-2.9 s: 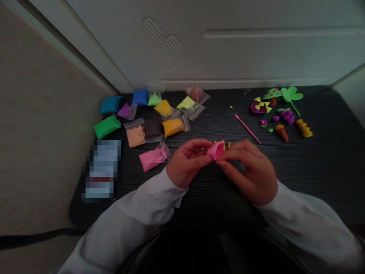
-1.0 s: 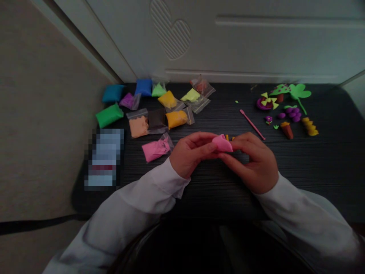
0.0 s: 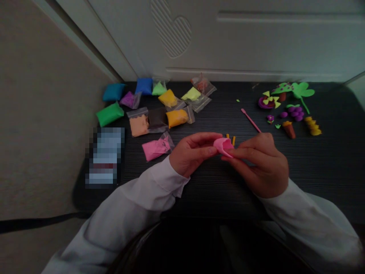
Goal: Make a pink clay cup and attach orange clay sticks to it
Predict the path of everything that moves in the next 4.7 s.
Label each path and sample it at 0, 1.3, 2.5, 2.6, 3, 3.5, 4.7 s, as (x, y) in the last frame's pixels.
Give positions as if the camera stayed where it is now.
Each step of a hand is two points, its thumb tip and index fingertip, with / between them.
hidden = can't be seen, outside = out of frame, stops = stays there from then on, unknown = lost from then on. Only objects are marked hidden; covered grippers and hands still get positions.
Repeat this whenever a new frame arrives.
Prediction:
left hand: (218, 150)/(219, 136) (220, 154)/(223, 137) (218, 149)/(219, 135) (218, 149)/(219, 135) (218, 148)/(221, 136) (219, 151)/(222, 137) (225, 160)/(227, 142)
right hand: (228, 159)/(225, 153) (226, 157)/(227, 153) (227, 158)/(227, 150) (228, 157)/(228, 153) (228, 157)/(227, 153) (227, 158)/(226, 153) (234, 142)/(232, 134)

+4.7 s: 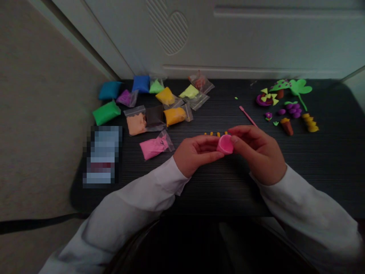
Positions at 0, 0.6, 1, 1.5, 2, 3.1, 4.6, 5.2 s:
pink clay cup: (225, 145) (219, 135) (219, 135) (218, 135) (220, 133) (212, 134) (211, 139) (211, 137)
left hand: (223, 158)/(225, 139) (217, 149)/(218, 134) (218, 148)/(219, 136) (219, 147)/(219, 135) (219, 147)/(217, 133) (214, 141)/(216, 134) stops
right hand: (232, 140)/(230, 131) (222, 150)/(223, 139) (222, 149)/(223, 140) (222, 148)/(223, 138) (221, 147)/(223, 139) (223, 148)/(221, 139) (221, 150)/(219, 142) (222, 149)/(219, 142)

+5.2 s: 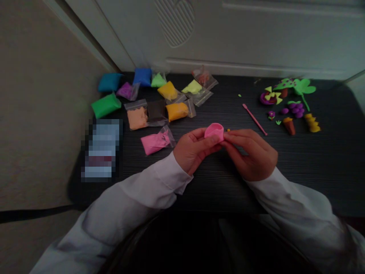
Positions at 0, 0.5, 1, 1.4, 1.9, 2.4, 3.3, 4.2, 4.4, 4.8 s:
pink clay cup: (214, 133) (215, 133) (215, 134) (216, 136) (215, 136) (215, 137) (212, 137) (225, 131) (225, 133) (225, 140)
left hand: (219, 138)/(220, 131) (220, 137)/(219, 132) (215, 133)/(215, 129) (217, 136)/(216, 131) (218, 136)/(219, 133) (218, 135)/(219, 133) (220, 140)/(217, 126) (220, 151)/(220, 126) (217, 148)/(219, 128) (223, 155)/(225, 134)
right hand: (226, 146)/(223, 138) (227, 146)/(223, 139) (226, 148)/(226, 138) (223, 149)/(223, 138) (226, 149)/(222, 143) (225, 148)/(224, 140) (230, 142)/(228, 127) (233, 138)/(236, 129) (234, 138)/(236, 127) (233, 136)/(229, 132)

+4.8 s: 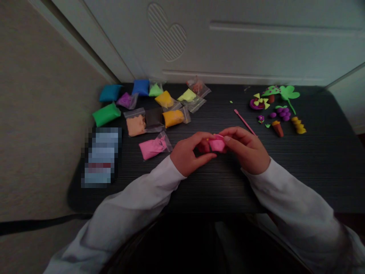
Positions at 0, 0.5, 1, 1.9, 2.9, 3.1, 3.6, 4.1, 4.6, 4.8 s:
pink clay cup: (217, 143) (216, 147) (214, 148) (215, 149) (219, 143) (219, 145) (219, 147) stops
left hand: (216, 157)/(217, 138) (215, 158)/(212, 144) (212, 153)/(214, 148) (213, 156)/(213, 152) (212, 150)/(212, 145) (210, 150)/(212, 145) (211, 149)/(213, 140) (214, 155)/(216, 144) stops
right hand: (224, 139)/(220, 136) (221, 143)/(218, 138) (218, 142)/(218, 145) (218, 142)/(218, 147) (224, 143)/(219, 136) (223, 152)/(218, 139) (218, 149)/(220, 143) stops

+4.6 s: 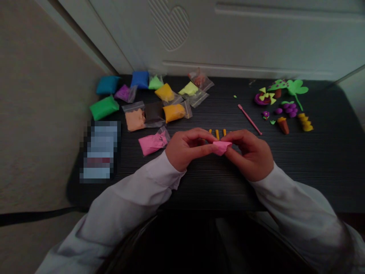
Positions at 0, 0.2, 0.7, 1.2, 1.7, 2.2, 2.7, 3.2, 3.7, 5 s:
pink clay cup: (221, 148) (223, 145) (223, 145) (218, 134) (222, 137) (220, 137) stops
left hand: (217, 149)/(217, 142) (218, 149)/(218, 139) (217, 149)/(217, 140) (209, 135)/(213, 132) (214, 140)/(217, 132) (213, 139)/(215, 132) (216, 145)/(216, 132) (215, 146)/(215, 133) (216, 146)/(215, 134) (216, 148)/(213, 134)
right hand: (223, 149)/(223, 143) (224, 147)/(224, 142) (222, 146)/(223, 140) (227, 151)/(229, 137) (223, 151)/(223, 146) stops

